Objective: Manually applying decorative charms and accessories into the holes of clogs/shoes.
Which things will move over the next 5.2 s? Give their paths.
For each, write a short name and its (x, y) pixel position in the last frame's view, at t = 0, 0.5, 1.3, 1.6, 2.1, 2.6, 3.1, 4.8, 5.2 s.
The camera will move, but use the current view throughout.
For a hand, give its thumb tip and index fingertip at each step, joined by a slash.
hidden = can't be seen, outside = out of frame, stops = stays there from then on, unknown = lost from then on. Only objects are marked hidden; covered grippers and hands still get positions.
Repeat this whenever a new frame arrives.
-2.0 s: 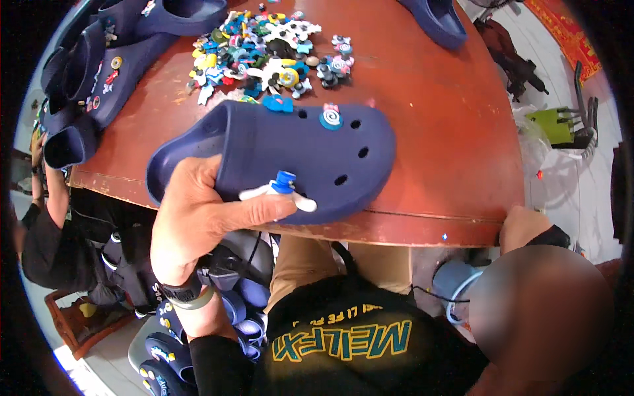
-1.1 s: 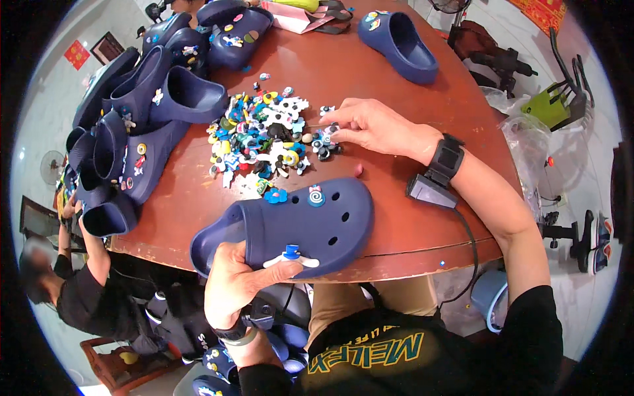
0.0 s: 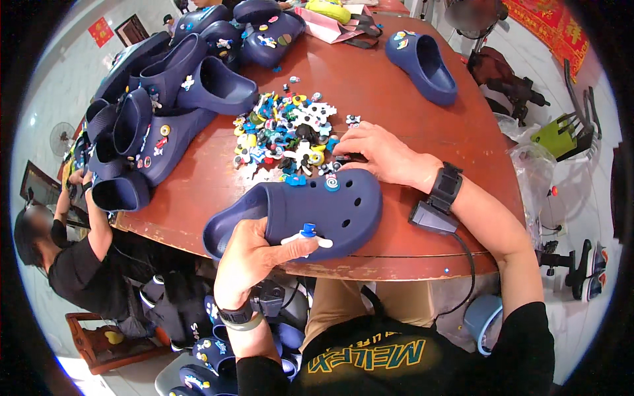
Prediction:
yellow bottle charm with black back: hidden hidden (358, 148) (358, 148) (363, 150) (373, 152) (372, 148) (349, 207) (352, 207)
small pinkish-red charm: (375, 174) (375, 174) (375, 174) (375, 174) (375, 174) (375, 174) (375, 174) (375, 174) (368, 160)
left hand: (316, 241)/(315, 226) (317, 241)/(315, 221) (315, 245)/(312, 233) (301, 252)/(301, 237) (301, 253)/(302, 234) (305, 250)/(303, 231) (306, 249)/(304, 227) (306, 250)/(305, 232) (304, 253)/(303, 234)
right hand: (343, 170)/(339, 157) (355, 181)/(348, 167) (376, 229)/(360, 223) (385, 145)/(380, 142) (368, 157)/(362, 148) (375, 159)/(371, 150) (376, 155)/(376, 144) (385, 164)/(379, 157) (380, 166)/(365, 159)

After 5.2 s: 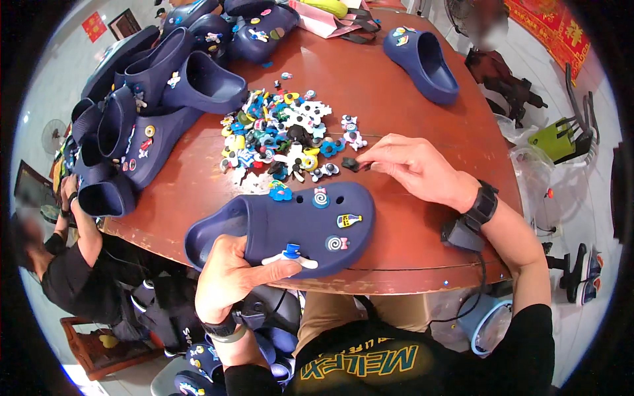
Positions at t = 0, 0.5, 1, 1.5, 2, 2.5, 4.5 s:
navy blue clog: (282, 230) (280, 230) (285, 232) (282, 223) (302, 224) (280, 230) (281, 239)
swirl lollipop charm with pink bow: (337, 244) (341, 240) (351, 246) (348, 236) (352, 244) (343, 238) (338, 264)
yellow bottle charm with black back: (349, 220) (351, 218) (344, 236) (336, 224) (343, 234) (352, 221) (353, 243)
small pinkish-red charm: (366, 166) (343, 196) hidden hidden hidden hidden (342, 220)
left hand: (297, 268)/(295, 247) (304, 263)/(301, 247) (318, 262)/(306, 245) (317, 254)/(306, 238) (323, 260)/(309, 245) (306, 261)/(301, 241) (299, 295)/(292, 270)
right hand: (378, 172)/(361, 164) (371, 208)/(350, 198) (362, 198)/(363, 197) (352, 194)/(364, 187) (355, 203)/(370, 190) (340, 197)/(344, 189) (356, 114)/(349, 102)

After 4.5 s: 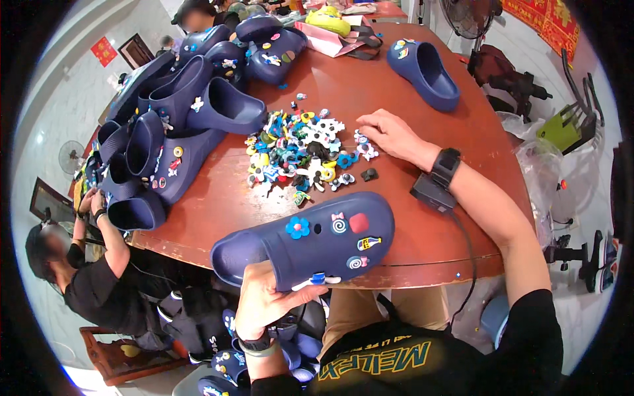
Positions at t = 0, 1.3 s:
navy blue clog: (305, 243) (239, 170)
swirl lollipop charm with pink bow: (357, 262) (233, 145)
yellow bottle charm with black back: (369, 243) (216, 123)
small pinkish-red charm: (359, 223) (202, 123)
left hand: (322, 292)/(316, 270) (237, 213)/(234, 195)
right hand: (365, 127)/(359, 116) (345, 156)/(339, 157)

